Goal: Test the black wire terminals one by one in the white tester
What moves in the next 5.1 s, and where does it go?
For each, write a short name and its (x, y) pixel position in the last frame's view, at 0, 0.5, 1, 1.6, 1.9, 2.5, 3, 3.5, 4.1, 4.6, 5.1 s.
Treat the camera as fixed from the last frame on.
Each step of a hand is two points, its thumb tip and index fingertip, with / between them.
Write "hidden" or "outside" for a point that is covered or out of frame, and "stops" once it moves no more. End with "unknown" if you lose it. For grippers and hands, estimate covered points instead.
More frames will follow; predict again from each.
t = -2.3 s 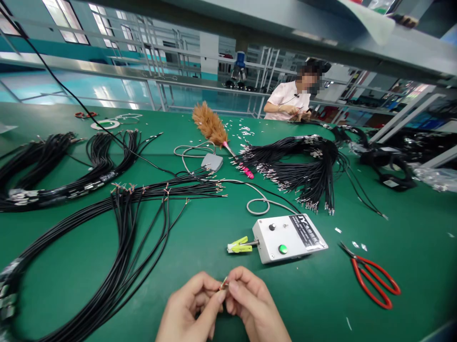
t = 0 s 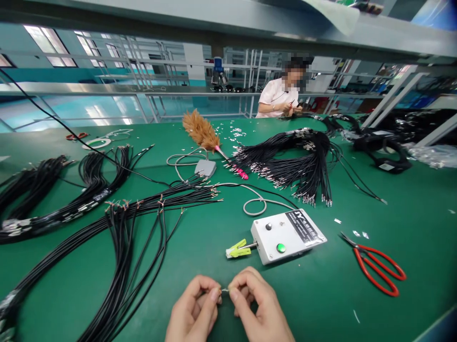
black cable with stripped wire ends: (222, 292) (226, 302) (227, 298) (226, 295) (223, 270) (225, 253) (226, 251) (226, 251) (208, 255) (227, 292) (234, 299)
left hand: (221, 283)/(218, 295) (230, 293)/(224, 307) (229, 290)/(223, 304) (232, 287)/(223, 301) (231, 263)/(221, 275) (228, 249)/(223, 258) (229, 249)/(224, 258) (227, 250)/(223, 257) (214, 254)/(207, 256) (235, 296)/(227, 301) (237, 305)/(234, 313)
right hand: (232, 286)/(229, 298) (234, 294)/(237, 304) (239, 279)/(243, 288) (238, 270)/(246, 268) (242, 252)/(243, 247) (242, 244)/(246, 253) (241, 252)/(244, 246) (298, 270)/(289, 273) unknown

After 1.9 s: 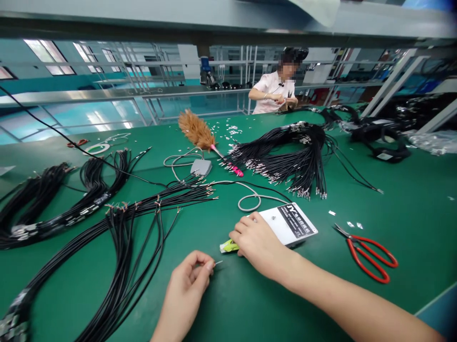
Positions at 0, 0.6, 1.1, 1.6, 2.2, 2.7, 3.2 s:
black cable with stripped wire ends: (215, 264) (218, 248) (220, 246) (219, 247) (202, 251) (217, 284) (224, 290)
left hand: (221, 257)/(214, 269) (221, 245)/(217, 253) (222, 244)/(218, 253) (220, 246)/(217, 253) (207, 250)/(202, 252) (222, 287)/(218, 293) (227, 296)/(226, 303)
right hand: (236, 247)/(237, 242) (236, 239)/(240, 247) (235, 246)/(237, 241) (287, 262)/(277, 265) unknown

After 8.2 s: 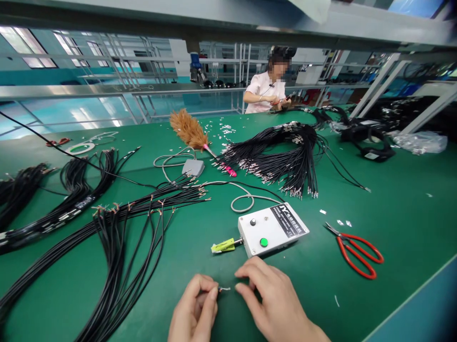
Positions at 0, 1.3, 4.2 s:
black cable with stripped wire ends: (220, 289) (209, 252) (215, 295)
left hand: (218, 286)/(218, 299) (209, 248)/(206, 257) (217, 296)/(226, 292)
right hand: (237, 285)/(233, 282) (228, 244)/(230, 250) (217, 295)/(223, 305)

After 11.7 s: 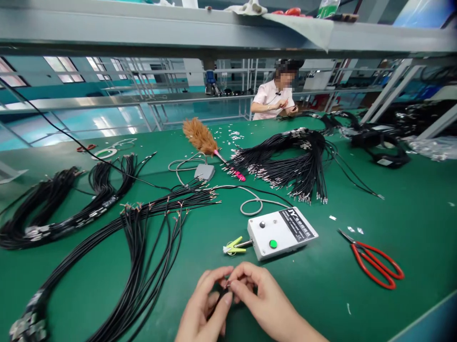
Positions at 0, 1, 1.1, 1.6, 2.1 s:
black cable with stripped wire ends: (226, 285) (232, 286) (223, 270) (221, 253) (222, 249)
left hand: (231, 287)/(230, 274) (226, 283)/(231, 293) (220, 267)/(223, 276) (221, 248)/(220, 254) (224, 246)/(222, 252)
right hand: (228, 282)/(229, 290) (232, 280)/(237, 286) (235, 266)/(236, 259) (240, 240)/(242, 248) (240, 251)/(241, 244)

